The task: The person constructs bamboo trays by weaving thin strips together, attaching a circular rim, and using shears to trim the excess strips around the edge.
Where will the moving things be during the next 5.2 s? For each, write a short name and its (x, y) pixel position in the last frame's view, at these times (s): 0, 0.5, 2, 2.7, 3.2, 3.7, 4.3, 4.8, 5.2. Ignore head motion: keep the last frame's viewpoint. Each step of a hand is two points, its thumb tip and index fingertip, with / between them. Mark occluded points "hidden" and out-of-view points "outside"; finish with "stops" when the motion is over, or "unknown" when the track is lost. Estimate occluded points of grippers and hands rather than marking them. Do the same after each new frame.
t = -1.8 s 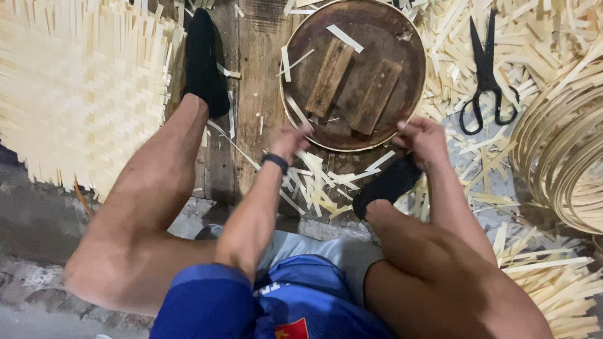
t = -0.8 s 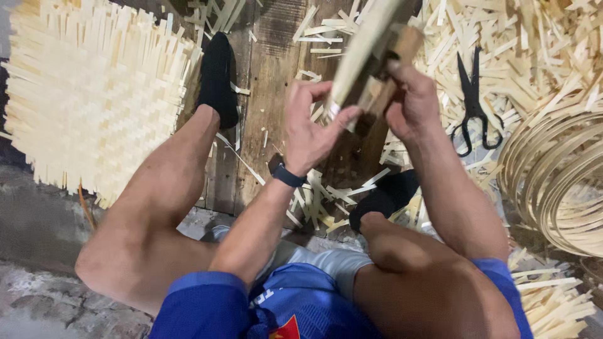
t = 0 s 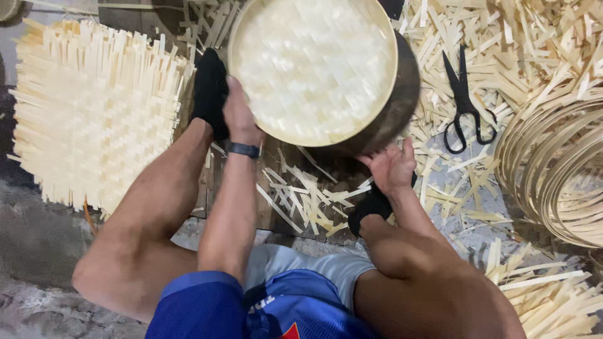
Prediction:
round dark wooden mold: (382, 118) hidden (341, 69) (341, 69) (341, 69) (341, 69) hidden hidden hidden
round woven bamboo tray: (313, 66) (344, 73) outside hidden hidden hidden hidden hidden hidden
square woven bamboo mat: (99, 113) (99, 113) (99, 113) (82, 116) (76, 144) (221, 107) (378, 68) (370, 73) (370, 66)
left hand: (229, 77)/(250, 73) (279, 127)/(274, 96) outside (176, 136)/(134, 115) (123, 147)/(126, 149) unknown
right hand: (406, 135)/(376, 126) (376, 163)/(377, 162) (371, 149)/(372, 144) (375, 153)/(377, 151) (372, 156)/(373, 154) (379, 143)/(378, 141) (453, 134)/(447, 146) (402, 116)/(431, 92) (496, 118)/(558, 117)

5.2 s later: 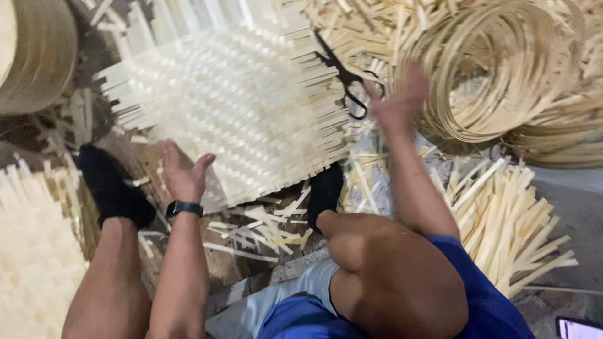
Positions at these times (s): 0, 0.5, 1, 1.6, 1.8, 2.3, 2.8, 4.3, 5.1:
thin bamboo rim hoop: hidden hidden hidden (445, 108) (450, 115) (502, 90) (345, 64) (268, 164) (207, 125)
pile of bamboo hoops: (490, 71) (466, 84) (447, 109) (443, 108) (441, 108) (433, 101) stops
left hand: (213, 157)/(171, 140) (208, 153)/(167, 137) (207, 152)/(164, 138) (207, 151)/(163, 136) (205, 152)/(161, 137) (201, 152)/(157, 138) (126, 72)/(140, 42) (159, 127)/(201, 135) (56, 159)/(85, 180)
right hand: (365, 88)/(409, 66) (407, 142)/(419, 134) (433, 114)/(473, 86) (396, 144)/(413, 134) (403, 107)/(412, 114) (440, 104)/(440, 112) (583, 9)/(554, 53) unknown

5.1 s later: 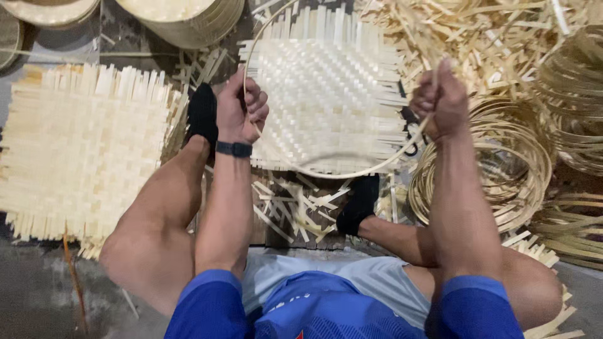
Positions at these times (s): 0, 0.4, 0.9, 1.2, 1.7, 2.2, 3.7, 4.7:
square woven bamboo mat: (320, 94) (320, 94) (320, 94) (320, 94) (320, 94) (320, 94) (317, 114) (308, 131)
thin bamboo rim hoop: (337, 85) (335, 101) (334, 99) (320, 101) (316, 118) (315, 117) (319, 132) (309, 135)
left hand: (241, 69)/(248, 87) (240, 71)/(243, 88) (246, 79)/(252, 93) (250, 94)/(251, 93) (263, 118)/(259, 110) (259, 117)/(257, 111) (311, 83)/(310, 72) (310, 74)/(295, 84)
right hand: (446, 64)/(433, 93) (436, 63)/(435, 93) (430, 75)/(418, 97) (386, 102)/(389, 98) (370, 117)/(372, 113) (367, 117)/(369, 117) (289, 180)/(296, 147) (346, 79)/(349, 89)

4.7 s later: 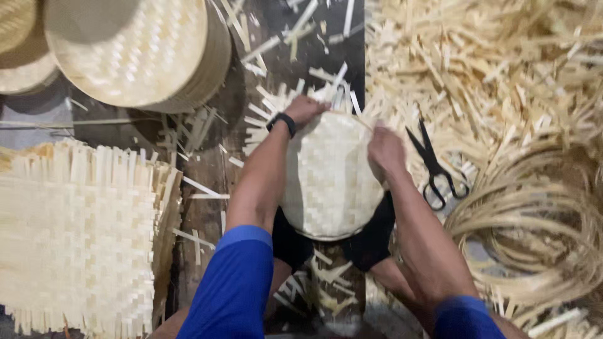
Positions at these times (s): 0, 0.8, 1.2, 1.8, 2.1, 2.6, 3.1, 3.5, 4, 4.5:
round dark wooden mold: hidden hidden hidden hidden hidden hidden (358, 147) (345, 173) stops
square woven bamboo mat: (330, 174) (333, 173) (328, 161) (340, 148) (340, 148) (345, 170) (360, 157) (345, 179) stops
thin bamboo rim hoop: (332, 175) (332, 176) (327, 163) (340, 150) (340, 150) (345, 172) (357, 147) hidden hidden hidden
black shears: (433, 167) (433, 167) (433, 167) (433, 167) (433, 167) (433, 167) (442, 164) (447, 162) (443, 155) (439, 165)
left hand: (329, 107)/(313, 119) (296, 123)/(287, 138) (281, 114)/(278, 120) (272, 131)/(268, 134) (266, 159)/(259, 158) (278, 146)/(275, 150) (251, 130)/(282, 134) (306, 155)/(275, 145) (378, 174)/(331, 155) (380, 180)/(336, 154)
right hand: (373, 119)/(377, 126) (376, 126)/(376, 138) (372, 128)/(380, 120) (494, 106)/(513, 53) (484, 147)/(501, 136) (391, 162)/(396, 174) (449, 143)/(434, 145) (447, 175)/(451, 171) (444, 148)/(446, 141) (490, 114)/(483, 112)

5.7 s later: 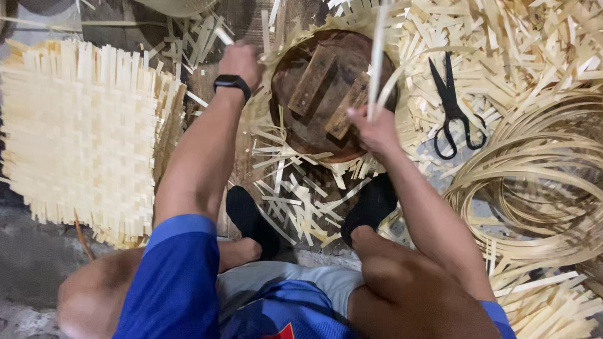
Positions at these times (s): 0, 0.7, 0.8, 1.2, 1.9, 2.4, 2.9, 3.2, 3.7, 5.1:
round dark wooden mold: (334, 95) (334, 95) (334, 95) (340, 97) (337, 105) (337, 105) (337, 105) (337, 105) (337, 105) (347, 96)
black shears: (451, 108) (451, 108) (451, 108) (451, 108) (451, 108) (451, 108) (451, 108) (451, 108) (451, 108) (461, 187)
bunch of long bamboo strips: (382, 80) (374, 82) (368, 90) (483, 102) (386, 121) (459, 120) (408, 110) (435, 128) (554, 302) hidden
left hand: (267, 68)/(254, 53) (257, 54)/(267, 55) (322, 124)/(333, 123) (336, 124)/(331, 79) (320, 209)/(319, 201) (294, 143)/(288, 142) (254, 144)/(256, 148) (319, 131)/(322, 125) (456, 246)/(463, 224) (368, 132)/(366, 84)
right hand: (351, 114)/(361, 121) (348, 107)/(354, 118) (347, 115)/(345, 116) (441, 123)/(431, 115) (463, 139)/(460, 130) (424, 146)/(415, 143) (386, 131)/(381, 127) (401, 151)/(393, 140) (526, 323)/(521, 323) (448, 191)/(463, 195)

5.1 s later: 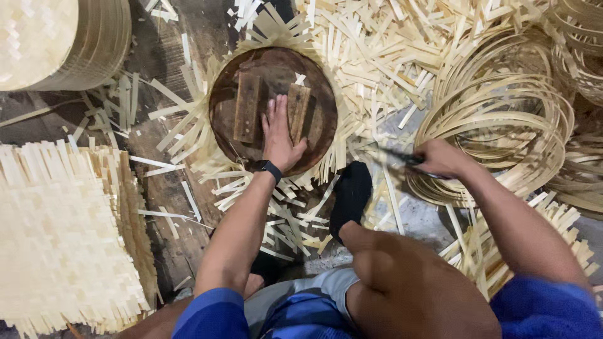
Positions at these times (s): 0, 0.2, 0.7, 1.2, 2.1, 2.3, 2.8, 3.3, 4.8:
round dark wooden mold: (273, 111) (274, 112) (276, 118) (279, 120) (283, 126) (285, 130) (282, 134) (286, 135) (279, 139)
square woven bamboo mat: (269, 115) (270, 116) (269, 122) (273, 123) (276, 129) (280, 131) (277, 133) (280, 134) (274, 138)
black shears: (415, 160) (410, 123) (406, 37) (355, 109) (343, 85) (372, 93) (363, 95) (353, 100) (335, 96)
left hand: (305, 141)/(281, 97) (306, 142)/(283, 97) (306, 145)/(281, 101) (301, 155)/(291, 109) (288, 166)/(299, 126) (283, 161)/(301, 136) (280, 158)/(296, 142) (316, 138)/(270, 119) (323, 155)/(269, 115)
right hand: (405, 167)/(421, 165) (408, 114)/(406, 111) (394, 38)/(407, 58) (358, 131)/(381, 124) (359, 102)/(373, 92) (379, 109)/(399, 99) (372, 103)/(388, 96) (366, 119)/(381, 106) (347, 104)/(368, 91)

